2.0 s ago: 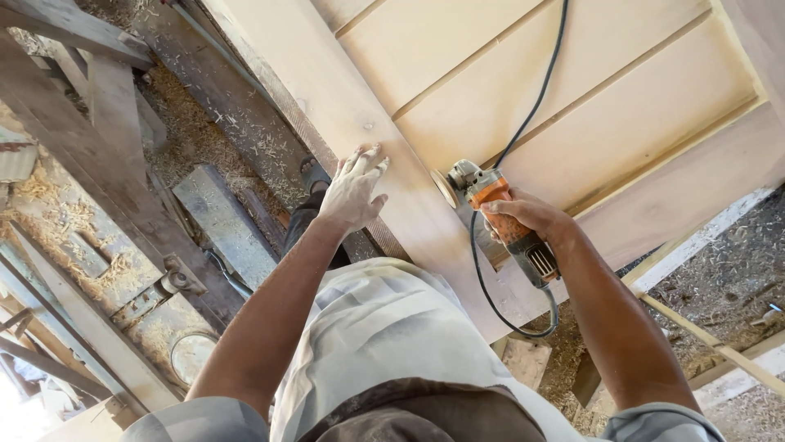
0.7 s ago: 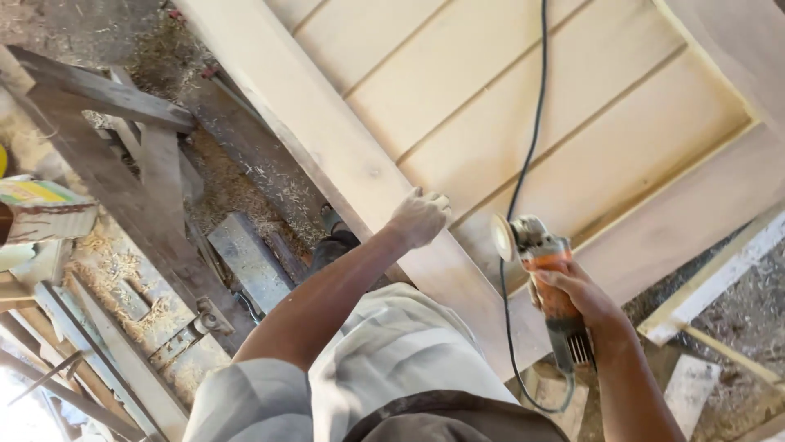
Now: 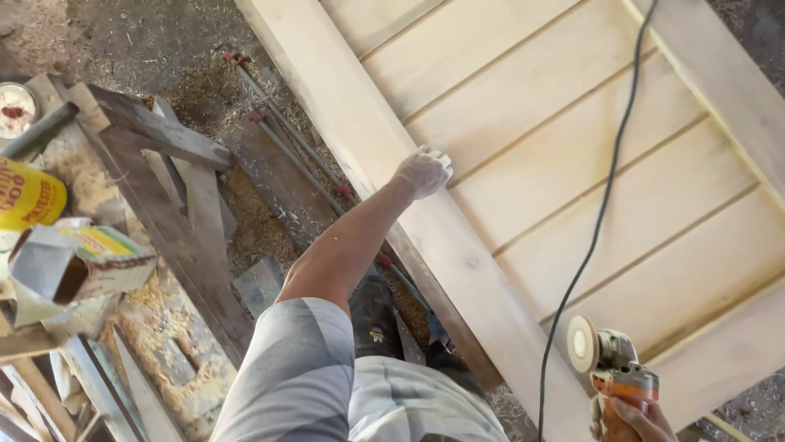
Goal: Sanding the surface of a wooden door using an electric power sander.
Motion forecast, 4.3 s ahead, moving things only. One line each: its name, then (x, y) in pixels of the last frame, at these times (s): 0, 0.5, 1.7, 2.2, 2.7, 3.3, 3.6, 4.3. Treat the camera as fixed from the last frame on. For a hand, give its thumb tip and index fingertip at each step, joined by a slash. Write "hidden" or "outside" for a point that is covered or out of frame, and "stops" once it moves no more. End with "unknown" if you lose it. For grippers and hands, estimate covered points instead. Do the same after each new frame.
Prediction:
orange and black electric sander: (624, 399) (530, 359) (406, 81) (385, 16) (367, 17) outside outside outside
left hand: (437, 177)/(437, 175) (376, 102)/(381, 93) outside outside outside outside outside outside
right hand: (613, 398)/(596, 378) (523, 340)/(521, 331) (396, 67)/(411, 80) (379, 1)/(387, 15) (357, 3)/(368, 16) outside outside outside

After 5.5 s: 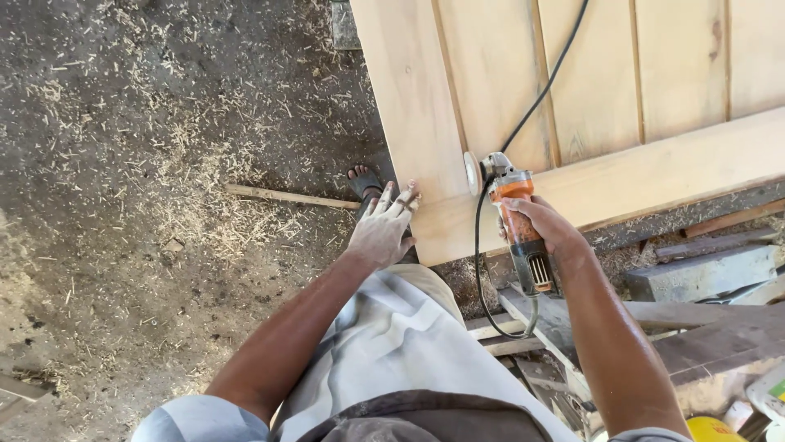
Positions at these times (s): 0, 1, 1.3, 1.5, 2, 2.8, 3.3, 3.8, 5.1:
orange and black electric sander: (518, 219) (490, 86) (485, 34) outside outside (520, 89) (401, 71) (261, 8) outside
left hand: (413, 241)/(417, 193) (415, 173)/(430, 158) (406, 145)/(412, 140) (397, 118)/(404, 114) (389, 101)/(394, 104) outside outside outside outside
right hand: (506, 198)/(506, 201) (476, 60)/(477, 70) (470, 6)/(472, 20) outside outside (521, 55)/(512, 62) (426, 45)/(425, 53) outside/(319, 20) outside

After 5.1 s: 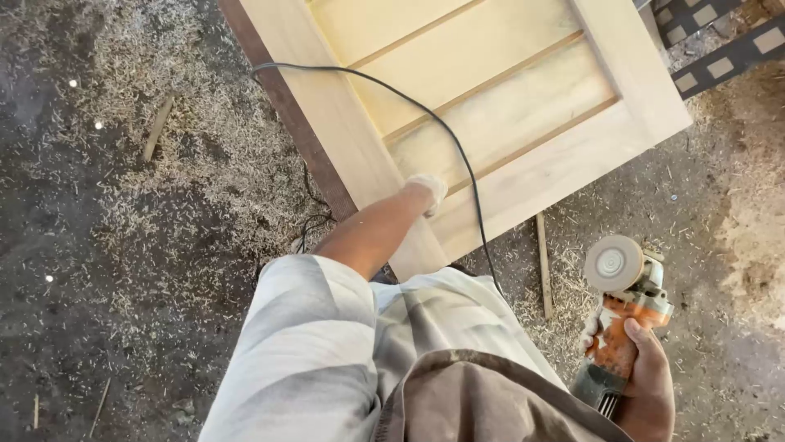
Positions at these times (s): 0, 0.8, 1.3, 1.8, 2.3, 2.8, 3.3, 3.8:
orange and black electric sander: (618, 335) (618, 307) (622, 288) (619, 248) (617, 214) (589, 136) (537, 135) (519, 160)
left hand: (424, 209)/(433, 199) (432, 209)/(435, 207) (401, 203)/(401, 203) (417, 207)/(418, 208) (431, 209)/(430, 211) (576, 223)/(556, 209) (522, 220)/(504, 196) (510, 236)/(491, 214)
right hand: (628, 320)/(610, 295) (627, 289)/(605, 267) (630, 265)/(603, 249) (617, 226)/(599, 215) (609, 197)/(590, 188) (587, 124)/(570, 115) (541, 107)/(527, 113) (522, 135)/(510, 140)

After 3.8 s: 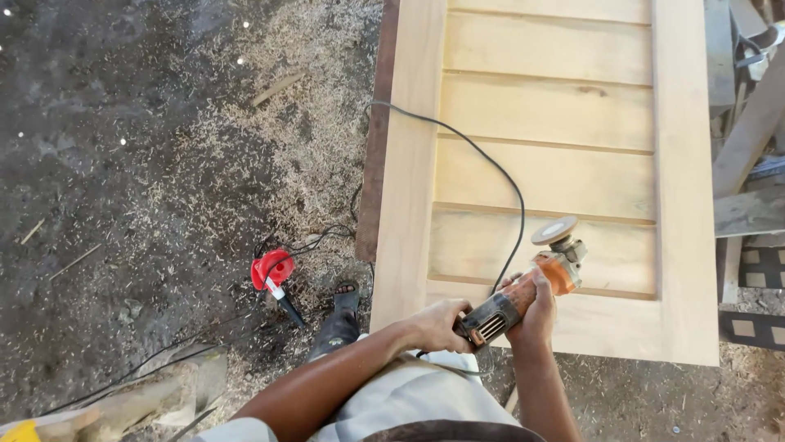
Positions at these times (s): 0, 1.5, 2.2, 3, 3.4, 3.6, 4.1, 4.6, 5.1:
orange and black electric sander: (525, 292) (436, 408) (421, 404) (385, 155) (366, 65) (367, 17) outside outside outside
left hand: (475, 350)/(473, 322) (447, 33)/(446, 38) (450, 24)/(451, 16) (305, 167)/(318, 150) (287, 78)/(313, 77) (291, 13)/(315, 20) outside outside outside
right hand: (538, 273)/(527, 271) (450, 380)/(426, 387) (473, 423)/(475, 418) (402, 139)/(410, 137) (379, 46)/(385, 52) (378, 9)/(376, 22) outside outside outside

